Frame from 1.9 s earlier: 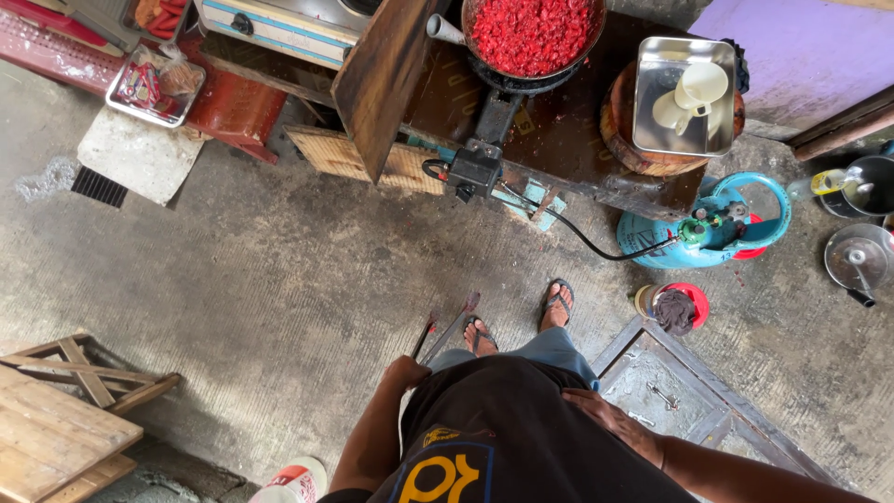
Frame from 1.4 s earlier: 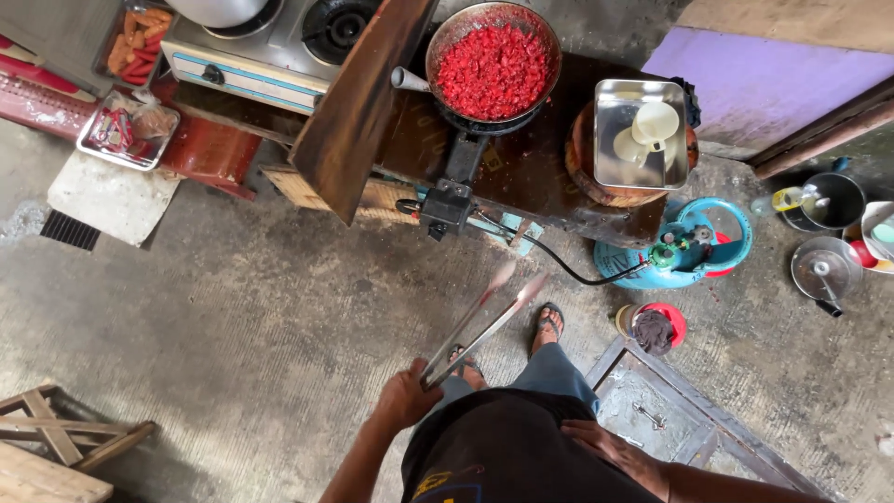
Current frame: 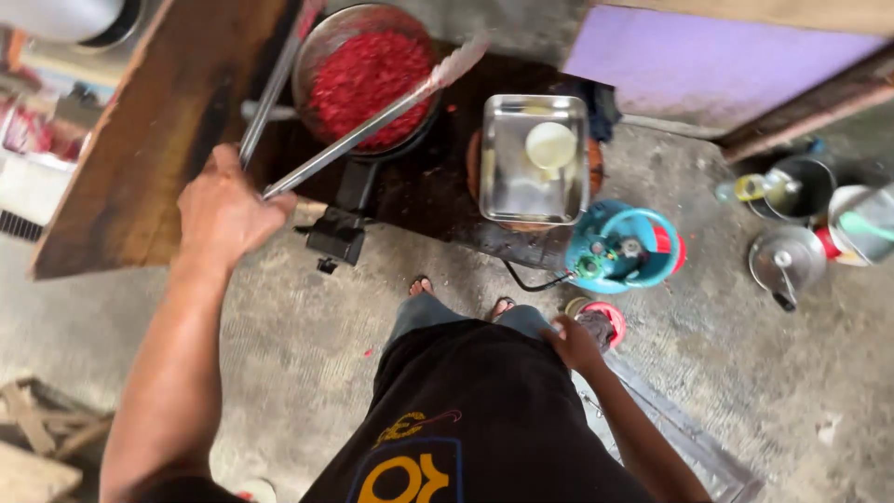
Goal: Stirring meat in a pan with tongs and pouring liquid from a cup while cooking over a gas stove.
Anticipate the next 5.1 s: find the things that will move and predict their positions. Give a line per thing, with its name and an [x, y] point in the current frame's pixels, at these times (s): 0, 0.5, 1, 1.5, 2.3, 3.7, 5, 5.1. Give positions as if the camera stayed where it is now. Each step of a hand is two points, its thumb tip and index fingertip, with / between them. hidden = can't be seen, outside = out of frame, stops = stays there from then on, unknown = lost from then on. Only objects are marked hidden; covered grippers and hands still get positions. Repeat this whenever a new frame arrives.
metal tongs: [319, 129] [325, 117] [338, 104] [347, 101] [337, 118] [320, 116] [341, 111] [367, 103]
left hand: [287, 200]/[239, 163] [322, 152]/[252, 111] [321, 143]/[272, 125] [334, 138]/[296, 139] [321, 151]/[280, 139] [300, 135]/[255, 140] [344, 156]/[291, 141] [357, 142]/[310, 137]
right hand: [536, 325]/[548, 319] [586, 336]/[584, 339] [579, 342]/[581, 345] [584, 345]/[587, 347] [573, 347]/[574, 349] [583, 347]/[584, 349] stops

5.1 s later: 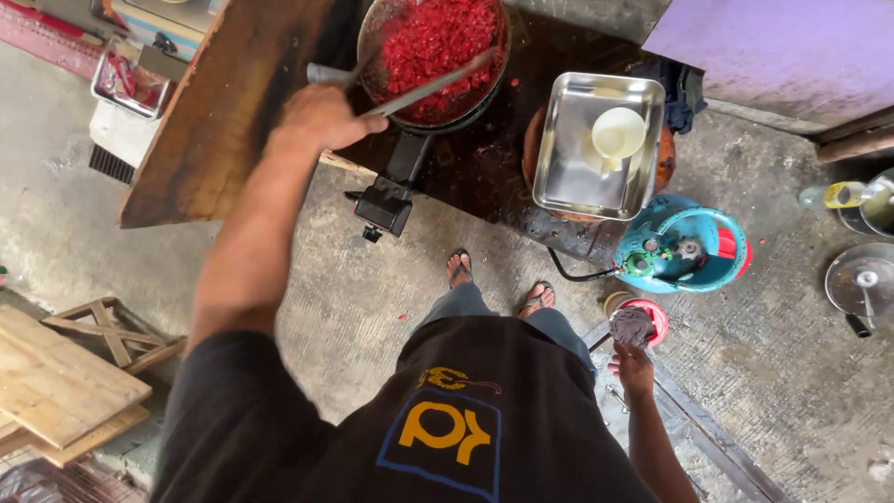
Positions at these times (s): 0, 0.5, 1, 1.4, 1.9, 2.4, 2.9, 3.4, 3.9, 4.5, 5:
metal tongs: [397, 87] [398, 51] [356, 99] [366, 87] [390, 72] [379, 75] [364, 83] [350, 113] [364, 83] [385, 139] [401, 81]
left hand: [385, 127]/[340, 121] [382, 96]/[358, 89] [344, 144]/[306, 128] [354, 126]/[318, 117] [372, 113]/[339, 110] [357, 111]/[336, 99] [344, 117]/[307, 108] [343, 136]/[305, 131] [329, 117]/[314, 106] [372, 193]/[341, 195] [387, 130]/[361, 119]
right hand: [615, 342]/[618, 345] [604, 337]/[606, 340] [595, 329]/[596, 332] [603, 339]/[605, 340] [597, 337]/[599, 339] [594, 335]/[596, 337] [602, 332]/[604, 336] [608, 332]/[608, 334] [604, 327]/[602, 331] [609, 334]/[614, 337] [610, 330]/[610, 332]

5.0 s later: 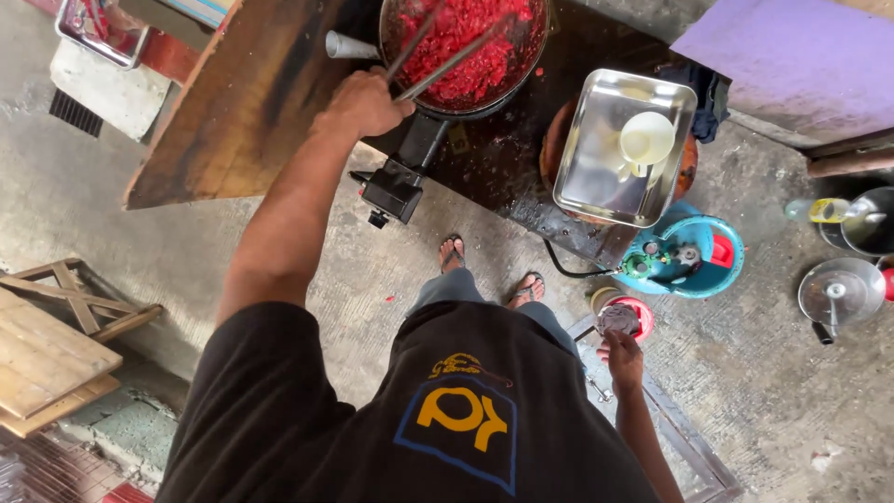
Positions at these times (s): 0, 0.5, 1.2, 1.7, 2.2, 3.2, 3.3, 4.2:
metal tongs: [430, 60] [434, 45] [389, 71] [444, 66] [374, 81] [417, 102] [411, 83] [404, 83]
left hand: [412, 112]/[382, 96] [411, 85]/[395, 69] [366, 108]/[342, 98] [438, 106]/[428, 110] [363, 134]/[345, 136] [391, 139]/[373, 128] [392, 142]/[375, 132] [367, 127]/[360, 128]
right hand: [608, 329]/[606, 331] [591, 333]/[591, 334] [605, 326]/[601, 327] [607, 331]/[606, 332] [601, 326]/[606, 328] [589, 321]/[594, 323] [590, 321]/[595, 323] [587, 317]/[586, 318]

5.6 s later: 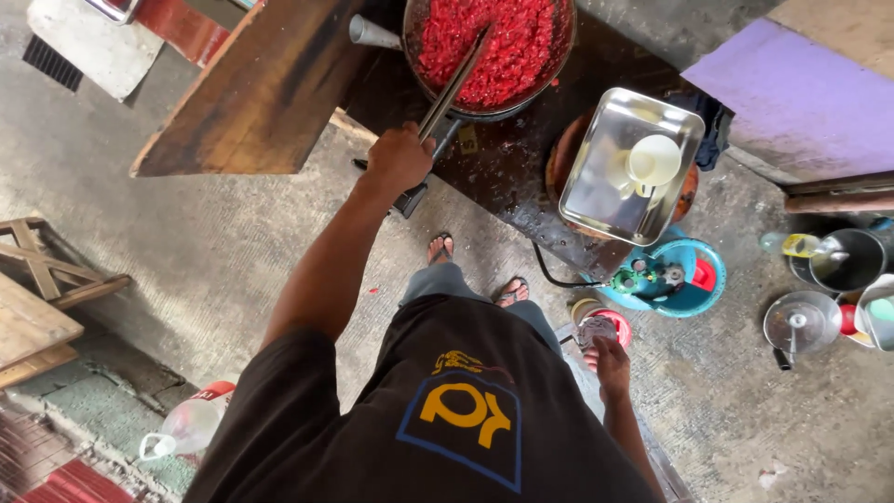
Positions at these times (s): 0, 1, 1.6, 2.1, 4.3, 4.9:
metal tongs: [446, 98] [416, 95] [469, 62] [455, 118] [486, 74] [460, 60]
left hand: [436, 138]/[409, 129] [413, 147]/[394, 149] [457, 112]/[442, 116] [439, 173]/[418, 171] [480, 114]/[463, 125] [456, 88]/[456, 109]
right hand: [595, 335]/[598, 337] [604, 334]/[601, 336] [603, 346]/[599, 348] [622, 358]/[618, 357] unknown

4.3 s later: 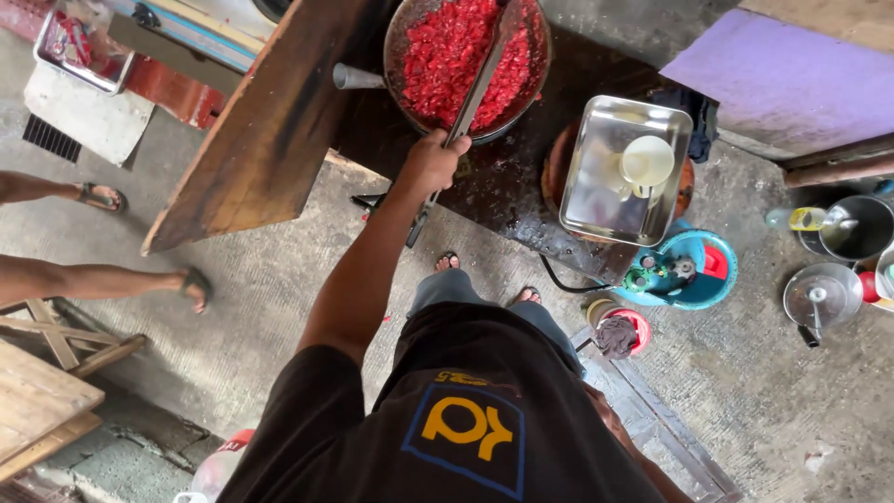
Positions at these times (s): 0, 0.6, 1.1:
metal tongs: [472, 103] [445, 92] [414, 104]
left hand: [472, 142]/[455, 153] [445, 120]/[446, 139] [419, 152]/[423, 172]

